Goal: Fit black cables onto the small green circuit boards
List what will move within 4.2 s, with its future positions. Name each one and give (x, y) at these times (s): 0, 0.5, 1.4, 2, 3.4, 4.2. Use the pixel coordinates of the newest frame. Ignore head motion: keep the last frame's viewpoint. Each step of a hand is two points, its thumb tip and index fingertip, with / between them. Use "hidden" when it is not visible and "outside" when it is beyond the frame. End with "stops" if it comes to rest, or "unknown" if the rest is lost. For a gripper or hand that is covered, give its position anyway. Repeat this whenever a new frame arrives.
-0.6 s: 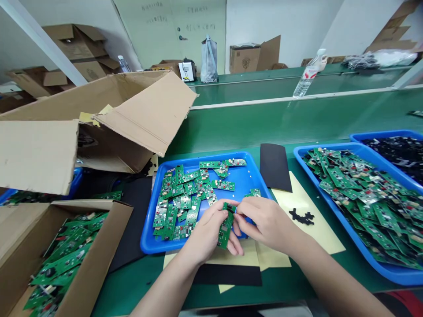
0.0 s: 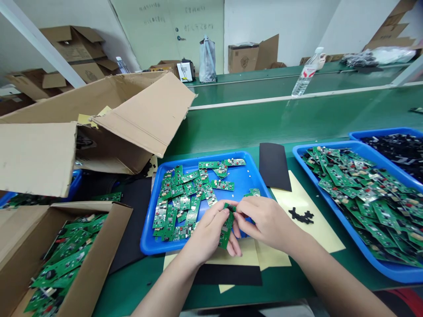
small green circuit board: (227, 228) (227, 228) (230, 226) (228, 222) (234, 209) (241, 216)
thin black strip: (233, 210) (233, 209) (239, 206) (236, 192) (239, 206) (262, 233)
left hand: (232, 210)/(244, 208) (235, 209)/(244, 212) (238, 209)/(240, 223) (234, 207)/(239, 217) (235, 214)/(239, 197) (234, 216)/(245, 205)
right hand: (237, 211)/(243, 225) (237, 212)/(243, 224) (244, 202)/(244, 210) (254, 198)/(246, 188) (247, 217)/(239, 215) (243, 222)/(231, 202)

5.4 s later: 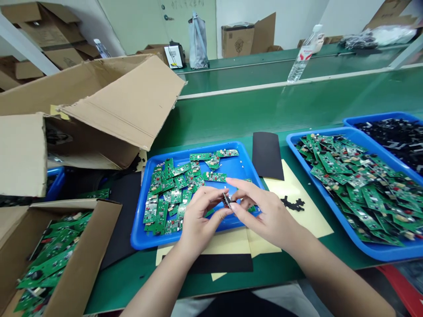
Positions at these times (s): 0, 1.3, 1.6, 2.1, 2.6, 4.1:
small green circuit board: (227, 201) (229, 202) (232, 209) (226, 210) (229, 212) (224, 221)
left hand: (230, 210)/(230, 192) (234, 214)/(236, 191) (233, 215)/(240, 193) (224, 213)/(232, 192) (227, 216)/(232, 194) (222, 211)/(235, 209)
right hand: (234, 207)/(221, 185) (238, 198)/(235, 204) (239, 196)/(233, 200) (240, 199)/(234, 180) (239, 195)/(232, 193) (246, 193)/(238, 194)

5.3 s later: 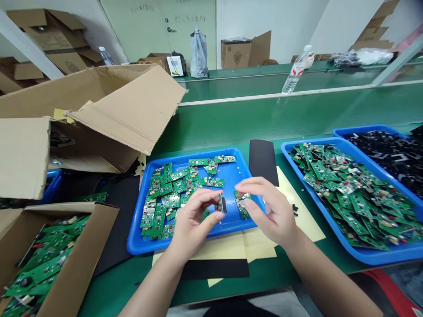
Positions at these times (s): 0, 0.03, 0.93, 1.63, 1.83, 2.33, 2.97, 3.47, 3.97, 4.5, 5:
small green circuit board: (220, 204) (220, 205) (230, 219) (229, 214) (229, 215) (231, 230) (227, 231) (228, 232) (230, 224) (222, 214) (347, 156)
thin black strip: (224, 205) (224, 206) (232, 217) (229, 207) (229, 206) (231, 205) (229, 206) (229, 206) (226, 202) (226, 195) hidden
left hand: (225, 214)/(224, 197) (224, 214)/(223, 195) (227, 221)/(227, 209) (234, 224)/(228, 204) (233, 221)/(228, 203) (230, 220)/(233, 211) (227, 220)/(231, 212) (226, 218)/(233, 215) (227, 208)/(232, 210) (229, 203)/(226, 205) unknown
right hand: (246, 200)/(232, 197) (245, 200)/(235, 200) (230, 223)/(239, 229) (235, 211)/(234, 218) (233, 208)/(233, 216) (237, 206)/(231, 203) (235, 208)/(228, 210) (237, 207)/(230, 196) (230, 201)/(225, 205) (219, 198)/(218, 193) (343, 146)/(343, 142)

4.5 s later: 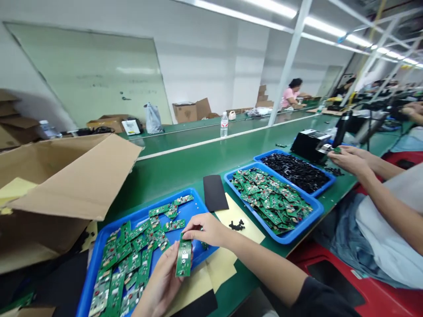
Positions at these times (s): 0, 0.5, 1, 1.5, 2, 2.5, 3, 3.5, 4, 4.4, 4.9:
small green circuit board: (184, 255) (261, 178) hidden hidden hidden hidden hidden hidden hidden hidden hidden
black foam sheet with yellow backing: (195, 307) (195, 307) (195, 307) outside outside outside outside outside stops
thin black strip: hidden hidden hidden hidden hidden hidden outside (272, 239) (241, 279) (205, 266) (179, 239)
small green circuit board: hidden (163, 281) (163, 281) (163, 281) (163, 281) (163, 281) (163, 281) (163, 281) (163, 281) (165, 271) (169, 264)
right hand: (179, 241)/(180, 237) (256, 173)/(256, 170) (251, 184)/(248, 181) outside outside outside (193, 304)/(190, 309) (283, 232)/(284, 228) (232, 241)/(232, 231) (197, 240)/(189, 232) (184, 238)/(173, 219)

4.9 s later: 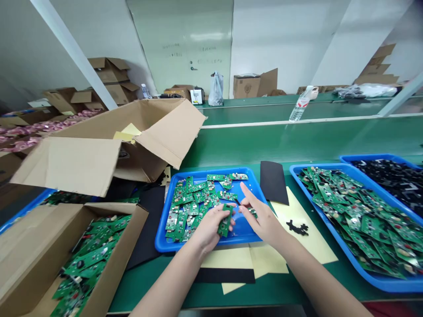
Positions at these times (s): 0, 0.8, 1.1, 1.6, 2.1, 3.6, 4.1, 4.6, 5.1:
thin black strip: (240, 205) (235, 209) (235, 209) (236, 208) (238, 212) (240, 211) (242, 227) (246, 240) (255, 237)
small green circuit board: (225, 220) (230, 223) (230, 223) (231, 221) (234, 221) (227, 214) (224, 208) (229, 218) (231, 218)
left hand: (234, 210)/(236, 210) (239, 213)/(244, 213) (239, 211)/(244, 214) (237, 208)/(243, 214) (240, 213)/(244, 230) (234, 218)/(236, 204) (227, 215)/(227, 199) (228, 220)/(228, 210) (232, 223)/(231, 210)
right hand: (243, 206)/(237, 185) (240, 214)/(228, 196) (240, 214)/(229, 197) (242, 211)/(232, 194) (244, 210)/(237, 213) (246, 217)/(241, 219) (263, 221)/(253, 208) (235, 226)/(228, 217) (232, 224)/(232, 218)

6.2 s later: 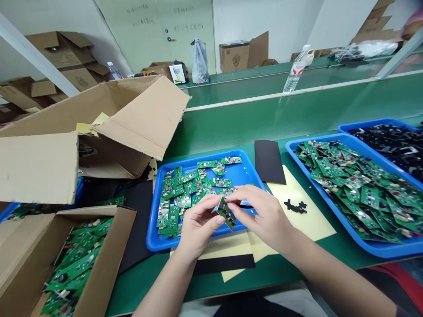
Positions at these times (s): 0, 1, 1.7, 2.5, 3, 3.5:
thin black strip: (242, 205) (234, 226) (248, 195) (252, 233) (236, 219) (240, 218)
small green circuit board: (225, 213) (222, 248) (230, 216) (220, 213) (217, 209) (214, 210)
left hand: (224, 220)/(222, 201) (227, 235)/(235, 236) (226, 217)/(234, 212) (216, 218)/(223, 218) (214, 214)/(220, 218) (214, 213)/(219, 219)
right hand: (231, 204)/(226, 206) (241, 216)/(239, 226) (296, 161)/(284, 157) (230, 222)/(220, 209) (233, 216)/(231, 228) (235, 214)/(233, 225)

